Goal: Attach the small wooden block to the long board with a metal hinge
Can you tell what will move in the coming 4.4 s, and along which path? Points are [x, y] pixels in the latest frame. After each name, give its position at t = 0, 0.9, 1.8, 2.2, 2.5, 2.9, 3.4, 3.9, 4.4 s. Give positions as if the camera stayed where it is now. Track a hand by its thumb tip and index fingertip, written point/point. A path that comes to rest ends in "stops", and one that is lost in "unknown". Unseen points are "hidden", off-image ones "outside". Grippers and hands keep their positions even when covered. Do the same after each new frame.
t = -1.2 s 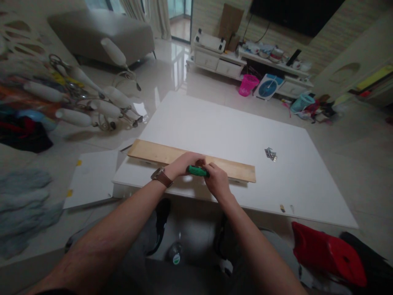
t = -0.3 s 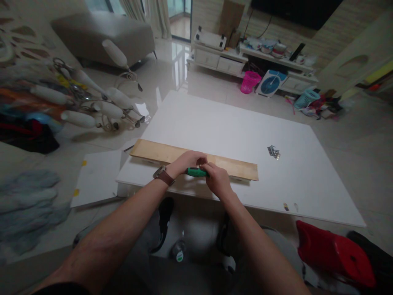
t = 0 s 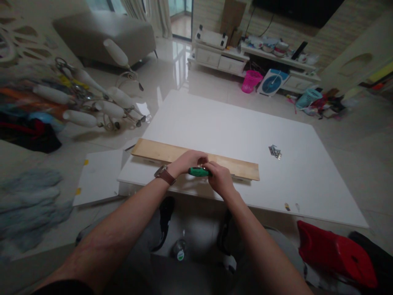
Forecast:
green-handled screwdriver: [200, 172] [231, 185] [224, 187] [227, 173] [223, 170] [219, 165] [218, 167] stops
right hand: [210, 172]/[201, 169] [234, 187]/[230, 185] [231, 188]/[225, 183] [221, 175]/[221, 174] [216, 172]/[217, 175] [213, 168]/[215, 171] [213, 171]/[216, 173] stops

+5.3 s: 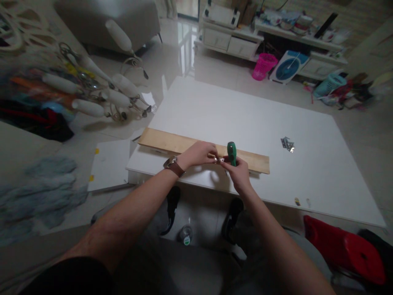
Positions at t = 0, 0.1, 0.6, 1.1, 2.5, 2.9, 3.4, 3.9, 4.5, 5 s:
green-handled screwdriver: [232, 154] [232, 154] [233, 154] [233, 154] [233, 154] [235, 153] [231, 154] [234, 155] [231, 180] [226, 176]
metal hinge: [219, 160] [219, 160] [221, 159] [220, 159] [218, 160] [219, 160] [221, 159] [219, 161] [217, 185] [213, 180]
right hand: [219, 161]/[222, 159] [219, 161]/[222, 159] [219, 160]/[222, 159] [220, 159]/[222, 159] [220, 160]/[224, 158] [221, 159]/[225, 157] [220, 159]/[222, 158] [224, 160]/[225, 161] [222, 185]/[223, 187] [217, 179]/[218, 181]

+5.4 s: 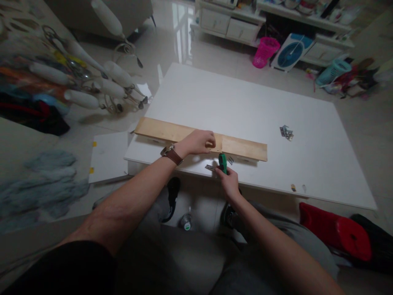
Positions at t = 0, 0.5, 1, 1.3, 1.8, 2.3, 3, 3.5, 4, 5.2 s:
green-handled screwdriver: [223, 164] [223, 164] [218, 170] [195, 205] [192, 205] [193, 206] [193, 206] [193, 206] hidden hidden
small wooden block: [217, 143] [217, 143] [217, 143] [217, 143] [216, 143] [207, 124] [217, 142] [217, 142] [219, 132] [223, 146]
left hand: [208, 149]/[213, 149] [208, 149]/[212, 149] [208, 149]/[212, 149] [208, 148]/[211, 149] [207, 150]/[214, 145] [206, 136]/[208, 125] [211, 149]/[219, 143] [208, 149]/[216, 146] [216, 132]/[217, 134] [219, 138]/[219, 140]
right hand: [216, 168]/[215, 169] [217, 169]/[215, 169] [210, 172]/[213, 178] [197, 207]/[200, 203] stops

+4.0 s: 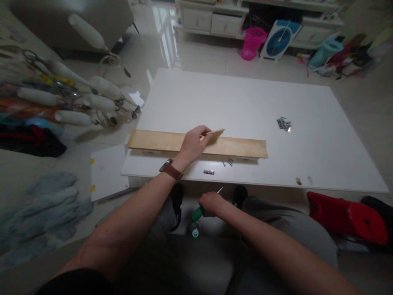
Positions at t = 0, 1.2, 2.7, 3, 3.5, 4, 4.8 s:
small wooden block: [214, 135] [220, 149] [218, 148] [217, 148] [215, 146] [206, 133] [167, 140]
left hand: [211, 136]/[212, 137] [214, 140]/[215, 143] [212, 138]/[211, 140] [213, 138]/[211, 140] [211, 135]/[209, 137] [198, 130]/[194, 124] [159, 133]/[159, 127]

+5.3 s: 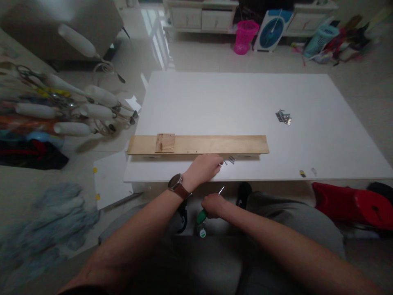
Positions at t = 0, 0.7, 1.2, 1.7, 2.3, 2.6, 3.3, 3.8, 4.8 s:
green-handled screwdriver: [203, 216] [203, 217] [201, 217] [237, 145] [251, 134] [252, 134] [250, 135] [250, 135] [257, 133]
dark metal screw: hidden hidden hidden hidden [207, 141] [208, 141] [207, 144] [207, 141] [217, 132]
left hand: [219, 166]/[220, 168] [221, 163]/[221, 166] [226, 166]/[226, 167] [209, 142]/[208, 140] [210, 142]/[210, 136] [212, 143]/[211, 137] [210, 145]/[212, 140] [210, 142]/[210, 135] [209, 168]/[212, 171]
right hand: [209, 214]/[207, 209] [208, 211]/[205, 211] [208, 211]/[204, 209] [220, 155]/[213, 159] [251, 122]/[246, 132] [251, 122]/[247, 133] [247, 126]/[246, 134] [249, 126]/[247, 134] [260, 126]/[258, 131]

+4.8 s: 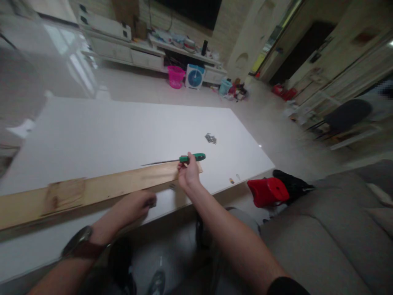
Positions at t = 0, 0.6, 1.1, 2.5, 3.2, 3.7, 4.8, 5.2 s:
green-handled screwdriver: [188, 158] [190, 161] [187, 159] [178, 162] [177, 161] [171, 159] [153, 161] [147, 161]
metal hinge: hidden [138, 202] [118, 184] [120, 188] [121, 189] [116, 194] [114, 199] [118, 199]
dark metal screw: [146, 165] [146, 167] [144, 166] [130, 178] [131, 177] [125, 181] [112, 200] [119, 198]
left hand: [147, 207]/[152, 210] [137, 203]/[142, 202] [120, 181]/[124, 178] [122, 185]/[125, 179] [122, 194]/[129, 189] [113, 200]/[126, 196] [116, 204]/[121, 206] [117, 200]/[119, 202]
right hand: [189, 151]/[187, 156] [190, 151]/[187, 159] [187, 149]/[185, 157] [171, 154]/[173, 161] [170, 156]/[173, 160] [161, 161]/[165, 159] [134, 168]/[144, 161] [123, 172]/[136, 165]

